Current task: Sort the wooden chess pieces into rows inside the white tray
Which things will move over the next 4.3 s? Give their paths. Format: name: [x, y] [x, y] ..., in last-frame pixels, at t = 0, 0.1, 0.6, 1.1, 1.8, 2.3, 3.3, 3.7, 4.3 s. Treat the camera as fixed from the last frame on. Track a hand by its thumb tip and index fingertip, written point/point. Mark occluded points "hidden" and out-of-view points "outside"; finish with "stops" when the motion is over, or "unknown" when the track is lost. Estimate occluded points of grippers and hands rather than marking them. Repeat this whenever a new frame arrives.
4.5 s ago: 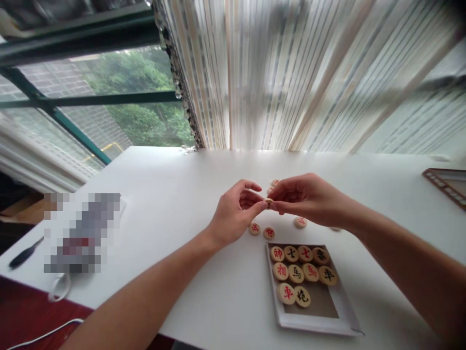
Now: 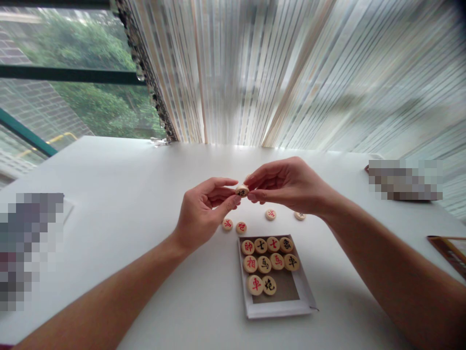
left hand: [247, 201]/[239, 184] [246, 200]/[239, 184] [246, 201]/[240, 183] [248, 200]/[242, 183] [247, 197]/[245, 193] [252, 206]/[247, 184] [252, 211]/[251, 193] stops
right hand: [247, 205]/[244, 189] [248, 205]/[246, 190] [247, 198]/[246, 189] [247, 200]/[242, 188] [247, 206]/[242, 197] [243, 202]/[246, 206] [238, 207]/[250, 211] stops

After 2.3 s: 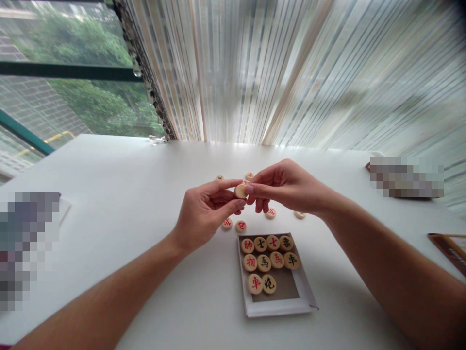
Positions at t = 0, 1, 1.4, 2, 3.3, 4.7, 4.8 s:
round wooden chess piece with black 炮 character: [242, 191] [243, 197] [244, 196] [243, 195] [250, 212] [269, 282] [269, 282]
left hand: [252, 204]/[247, 182] [251, 209]/[250, 191] [249, 208]/[248, 191] [251, 210]/[247, 189] [243, 217]/[249, 214] stops
right hand: [242, 200]/[246, 204] [237, 205]/[249, 209] [241, 210]/[249, 210] [244, 204]/[251, 207] [245, 232]/[247, 216] [277, 290]/[273, 285] [276, 290]/[274, 285]

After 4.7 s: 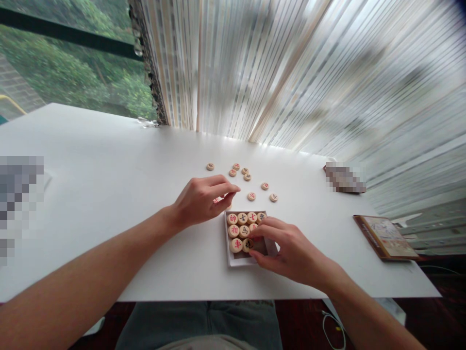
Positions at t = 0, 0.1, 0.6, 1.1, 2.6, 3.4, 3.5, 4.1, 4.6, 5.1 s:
left hand: [230, 193]/[238, 194] [230, 193]/[238, 194] [232, 193]/[238, 194] [228, 188]/[231, 189] [223, 183]/[227, 184] [249, 187]/[250, 186] [257, 185]/[256, 184] [263, 189]/[262, 186] [266, 189]/[264, 187] [266, 187]/[265, 180]
right hand: [253, 249]/[250, 246] [252, 249]/[251, 246] [271, 211]/[271, 206] [276, 175]/[275, 174] [263, 191]/[264, 188] [263, 189]/[258, 182] [263, 188]/[259, 183] [263, 188]/[262, 184] [261, 190]/[265, 186] [265, 185]/[263, 179]

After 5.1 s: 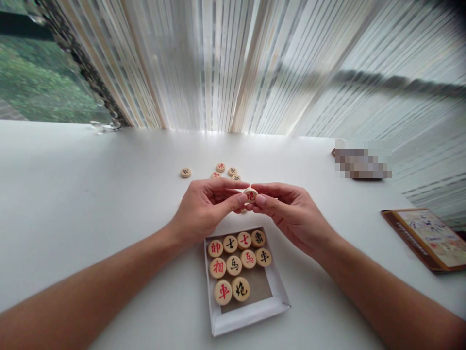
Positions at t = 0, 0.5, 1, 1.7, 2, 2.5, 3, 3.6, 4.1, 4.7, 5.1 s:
left hand: [256, 200]/[254, 188] [260, 209]/[257, 190] [261, 209]/[256, 194] [258, 205]/[255, 191] [256, 204]/[253, 190] [254, 202]/[256, 191] [256, 209]/[258, 195] [256, 210]/[262, 196] [256, 209]/[261, 191] [258, 213]/[260, 197] [259, 208]/[253, 192]
right hand: [254, 198]/[252, 188] [253, 198]/[248, 192] [249, 206]/[247, 194] [251, 205]/[248, 191] [248, 209]/[248, 196] [249, 204]/[246, 195] [252, 197]/[250, 203] [247, 210]/[245, 203] [255, 201]/[242, 190] [249, 205]/[239, 204] [251, 203]/[245, 188]

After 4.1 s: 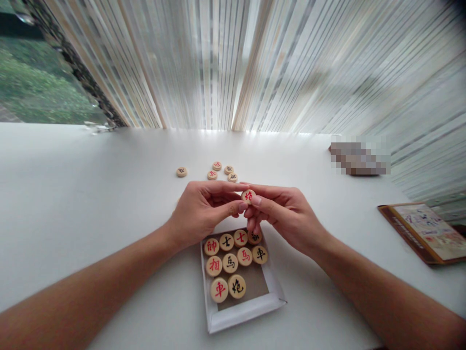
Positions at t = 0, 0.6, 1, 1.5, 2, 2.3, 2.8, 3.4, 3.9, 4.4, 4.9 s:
left hand: [251, 207]/[256, 188] [253, 211]/[255, 195] [253, 206]/[247, 190] [253, 208]/[245, 188] [252, 208]/[246, 186] [252, 203]/[247, 187] [251, 205]/[250, 186] [254, 216]/[259, 201] [252, 215]/[256, 196] [254, 217]/[261, 202] [257, 218]/[255, 202]
right hand: [249, 199]/[236, 188] [243, 203]/[234, 203] [246, 202]/[240, 186] [245, 205]/[245, 190] [242, 208]/[245, 191] [244, 204]/[242, 188] [244, 201]/[240, 198] [238, 216]/[245, 211] [246, 202]/[245, 209] [243, 205]/[247, 212] [244, 202]/[248, 212]

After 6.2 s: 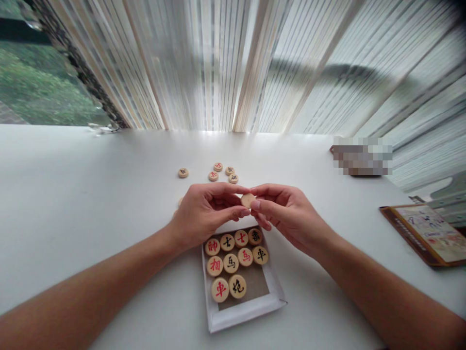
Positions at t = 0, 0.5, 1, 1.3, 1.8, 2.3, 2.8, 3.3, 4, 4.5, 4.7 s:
round wooden chess piece with red 炮 character: [248, 200] [248, 199] [249, 202] [247, 198] [248, 195] [246, 197] [249, 201] [273, 205] [256, 285] [255, 280] [255, 280]
left hand: [257, 214]/[255, 193] [255, 213]/[254, 193] [255, 215]/[256, 197] [253, 210]/[252, 192] [251, 198]/[249, 202] [253, 201]/[246, 202] [256, 203]/[247, 206] [246, 197]/[245, 197] stops
right hand: [246, 203]/[243, 198] [247, 201]/[244, 198] [245, 205]/[247, 207] [249, 203]/[247, 195] [243, 208]/[247, 201] [245, 207]/[243, 197] [247, 206]/[247, 202] [269, 218]/[275, 205] [264, 291]/[261, 293] [259, 288]/[260, 292] [255, 287]/[258, 291]

